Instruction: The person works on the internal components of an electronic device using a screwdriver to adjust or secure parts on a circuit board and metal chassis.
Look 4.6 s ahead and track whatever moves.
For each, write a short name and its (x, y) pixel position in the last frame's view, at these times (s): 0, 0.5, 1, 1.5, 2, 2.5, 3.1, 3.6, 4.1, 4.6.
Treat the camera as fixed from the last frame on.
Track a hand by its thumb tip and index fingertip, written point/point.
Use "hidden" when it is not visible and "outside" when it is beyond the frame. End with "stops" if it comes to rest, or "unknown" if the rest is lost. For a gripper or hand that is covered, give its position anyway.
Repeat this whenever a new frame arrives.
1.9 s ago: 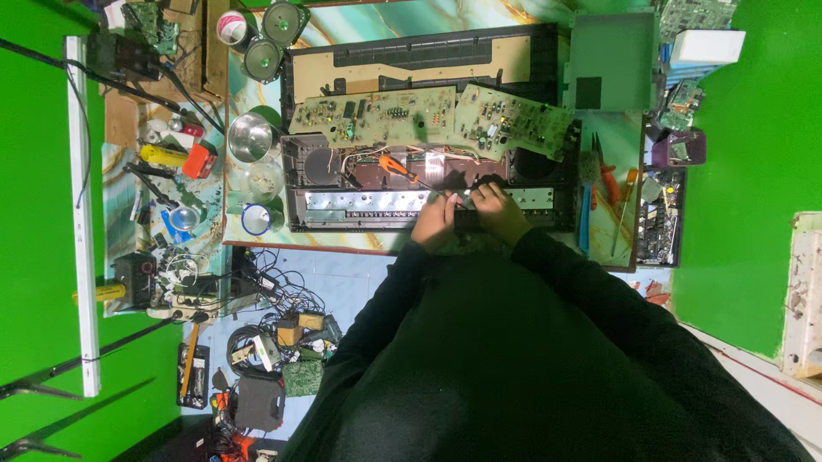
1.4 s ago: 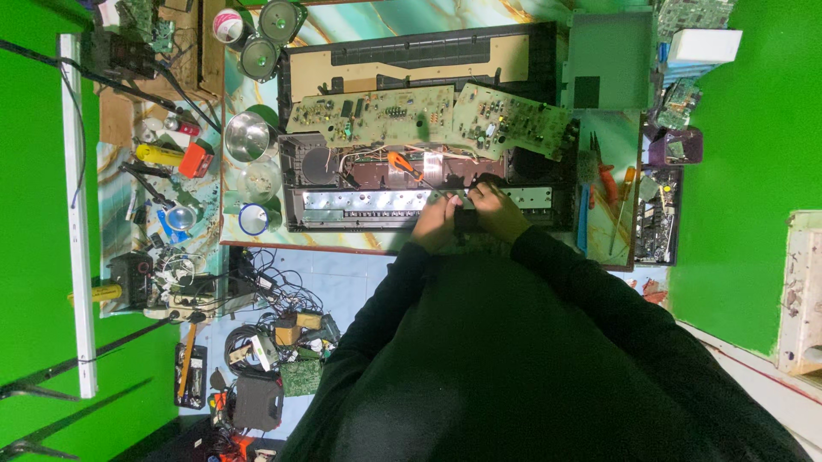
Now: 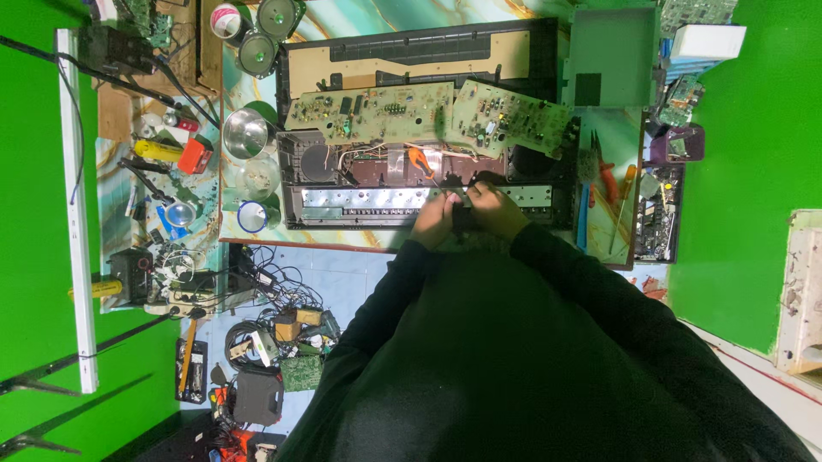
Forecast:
orange-handled screwdriver: (426, 169) (435, 130) (436, 134) (402, 137) (423, 118) (426, 119) (408, 120) (327, 180) (186, 332) (126, 426)
left hand: (451, 197)/(455, 200) (444, 186)/(452, 196) (446, 187)/(453, 200) (431, 184)/(442, 195) (423, 164)/(460, 174) (427, 163)/(461, 179) (417, 166)/(447, 183) (356, 212)/(384, 224) (229, 346)/(252, 350) (167, 423)/(186, 420)
right hand: (471, 205)/(470, 195) (475, 205)/(475, 196) (476, 203)/(472, 196) (469, 205)/(470, 196) (456, 218)/(454, 204) (450, 219)/(447, 208) (450, 220)/(440, 202) (404, 258)/(384, 249) (278, 373)/(264, 370) (198, 438)/(184, 443)

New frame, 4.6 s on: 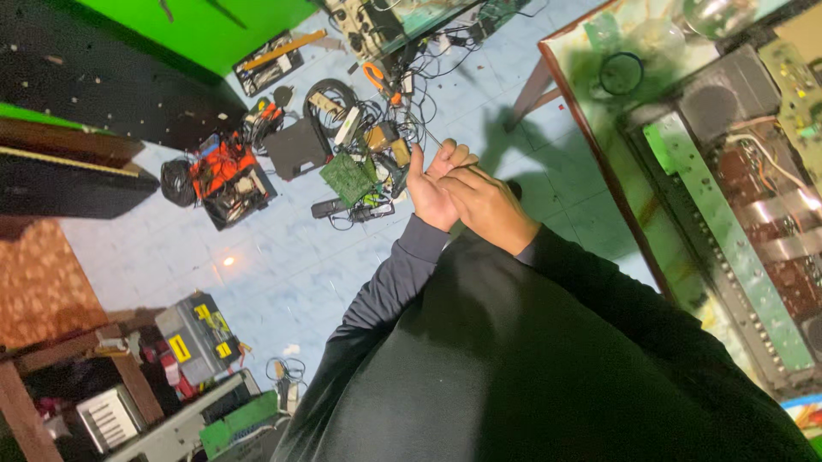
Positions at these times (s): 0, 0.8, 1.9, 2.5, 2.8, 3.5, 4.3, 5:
orange-handled screwdriver: (396, 99) outside outside outside outside outside outside outside
left hand: (415, 139)/(441, 160) outside/(454, 2) outside outside outside outside outside outside
right hand: (453, 193)/(442, 182) (472, 33)/(454, 10) outside outside outside outside outside outside

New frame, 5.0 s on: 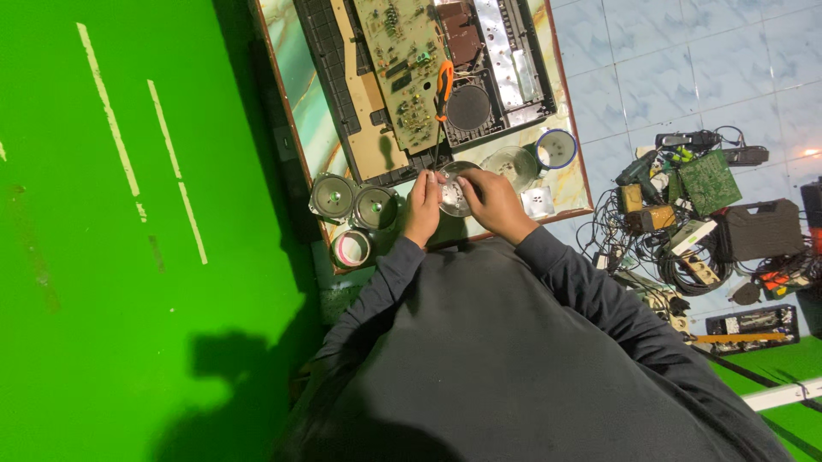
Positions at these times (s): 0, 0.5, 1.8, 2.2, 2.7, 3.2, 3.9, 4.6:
orange-handled screwdriver: (442, 117) (545, 122) outside outside outside outside outside outside
left hand: (432, 175)/(444, 187) (505, 177)/(506, 180) (750, 19)/(746, 30) outside outside outside outside outside
right hand: (459, 183)/(460, 176) (518, 176)/(516, 162) outside outside outside outside outside outside

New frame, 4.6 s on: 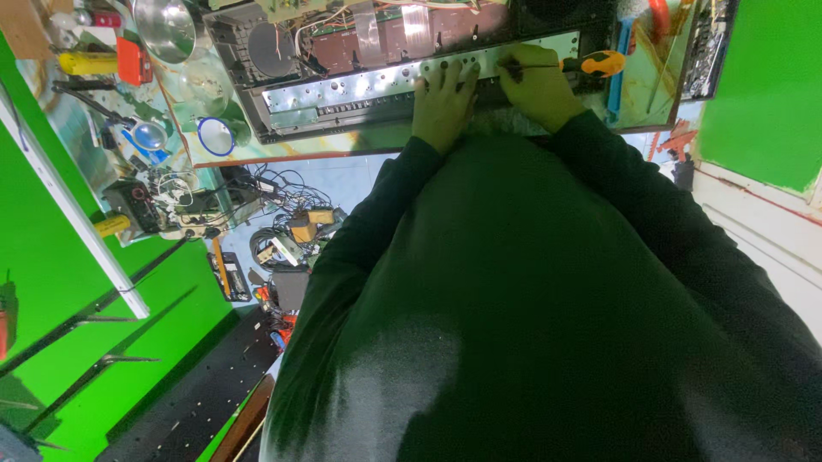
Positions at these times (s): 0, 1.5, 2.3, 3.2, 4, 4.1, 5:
orange-handled screwdriver: (573, 65) (583, 70) (524, 84) (584, 89) (617, 96) (620, 92) (534, 60)
left hand: (473, 97)/(476, 63) (490, 91)/(500, 61) (493, 77)/(503, 47) (518, 84)/(525, 51) (515, 89)/(537, 55) (513, 91)/(536, 57) (565, 80)/(573, 21)
right hand: (501, 71)/(502, 63) (514, 70)/(519, 59) (511, 75)/(504, 57) (538, 60)/(537, 57) (546, 64)/(548, 59) (548, 62)/(549, 54) (536, 70)/(535, 60)

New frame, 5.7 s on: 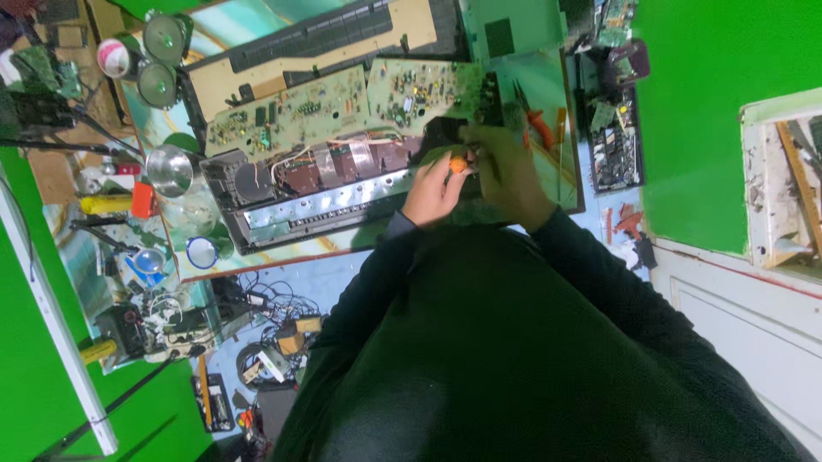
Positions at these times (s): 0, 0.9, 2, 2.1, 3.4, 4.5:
orange-handled screwdriver: (459, 163) (448, 171) (454, 174) (454, 175) (456, 179) (466, 172)
left hand: (461, 173)/(463, 155) (457, 176)/(457, 169) (455, 178)/(453, 167) (456, 179)/(457, 169) (452, 185)/(449, 172) (464, 181)/(466, 168)
right hand: (483, 157)/(470, 136) (454, 174)/(443, 156) (455, 181)/(447, 161) (454, 181)/(444, 161) (455, 189)/(454, 163) (461, 178)/(457, 155)

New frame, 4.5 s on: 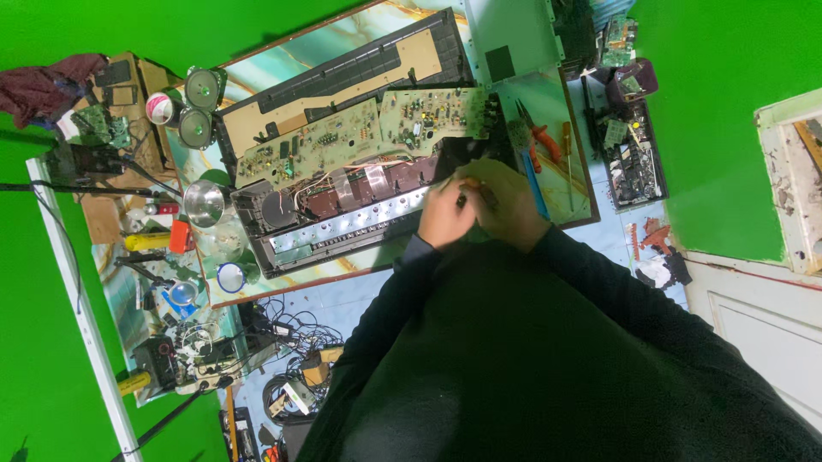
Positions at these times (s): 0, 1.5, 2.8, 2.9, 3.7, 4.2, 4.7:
orange-handled screwdriver: (470, 184) (454, 195) (450, 199) (452, 197) (470, 183) (477, 198) (462, 199)
left hand: (471, 194)/(472, 182) (453, 202)/(464, 184) (472, 196)/(471, 194) (471, 191)/(471, 188) (477, 189)/(477, 189) (474, 201)/(471, 208) (472, 191)/(469, 198)
right hand: (465, 188)/(459, 167) (450, 199)/(453, 179) (476, 198)/(464, 178) (472, 211)/(466, 175) (498, 177)/(480, 153) (480, 195)/(480, 191) (477, 192)/(478, 187)

